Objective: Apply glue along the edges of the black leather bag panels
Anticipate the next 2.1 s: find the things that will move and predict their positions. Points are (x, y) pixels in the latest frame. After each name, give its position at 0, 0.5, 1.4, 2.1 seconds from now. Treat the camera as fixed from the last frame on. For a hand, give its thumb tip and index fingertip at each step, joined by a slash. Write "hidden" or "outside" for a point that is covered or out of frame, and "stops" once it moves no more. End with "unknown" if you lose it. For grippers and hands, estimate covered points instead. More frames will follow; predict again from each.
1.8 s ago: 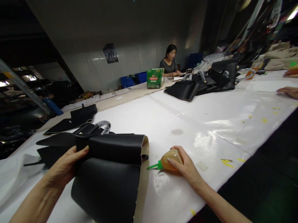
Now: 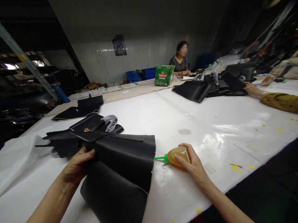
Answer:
black leather bag body with handle and pocket: (117, 169) (117, 170) (112, 175) (103, 188)
amber glue bottle with green nozzle: (177, 157) (176, 163) (176, 187) (178, 201)
left hand: (97, 150)/(99, 143) (95, 150)/(97, 144) (87, 161)/(87, 150) (73, 189)/(73, 173)
right hand: (177, 155)/(180, 149) (176, 159)/(179, 152) (176, 183)/(178, 171) (178, 203)/(180, 185)

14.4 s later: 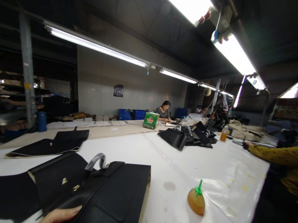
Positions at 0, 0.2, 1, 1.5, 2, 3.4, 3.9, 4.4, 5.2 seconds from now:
black leather bag body with handle and pocket: hidden (109, 201) (108, 211) (105, 214) (106, 213) (106, 212) (106, 215) (106, 216) (107, 214)
amber glue bottle with green nozzle: (196, 200) (196, 200) (197, 207) outside (171, 216) (165, 211) outside outside outside

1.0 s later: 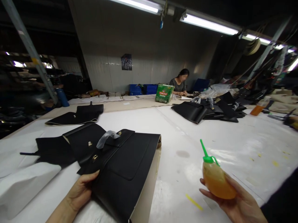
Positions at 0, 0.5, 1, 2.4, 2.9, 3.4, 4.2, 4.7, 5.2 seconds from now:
amber glue bottle with green nozzle: (217, 180) (198, 193) (187, 184) (179, 177) (178, 190) (176, 197) (179, 192) (179, 180) (174, 210)
right hand: (223, 172)/(213, 169) (199, 181)/(195, 180) (186, 175)/(187, 171) (177, 175)/(180, 169) (177, 183)/(178, 174) (175, 189)/(175, 177) (178, 190)/(179, 179) (178, 181)/(180, 172) (175, 197)/(175, 184)

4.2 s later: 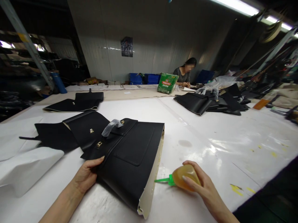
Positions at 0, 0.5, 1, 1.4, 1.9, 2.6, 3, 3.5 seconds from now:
amber glue bottle with green nozzle: (184, 177) (184, 166) (179, 193) (182, 191) (179, 207) (180, 198) (180, 202) (182, 210)
right hand: (185, 175)/(185, 166) (185, 168)/(186, 159) (182, 182)/(181, 170) (182, 190)/(181, 179) (181, 200)/(178, 185) (182, 190)/(180, 177) (181, 193)/(181, 182) (183, 198)/(183, 187)

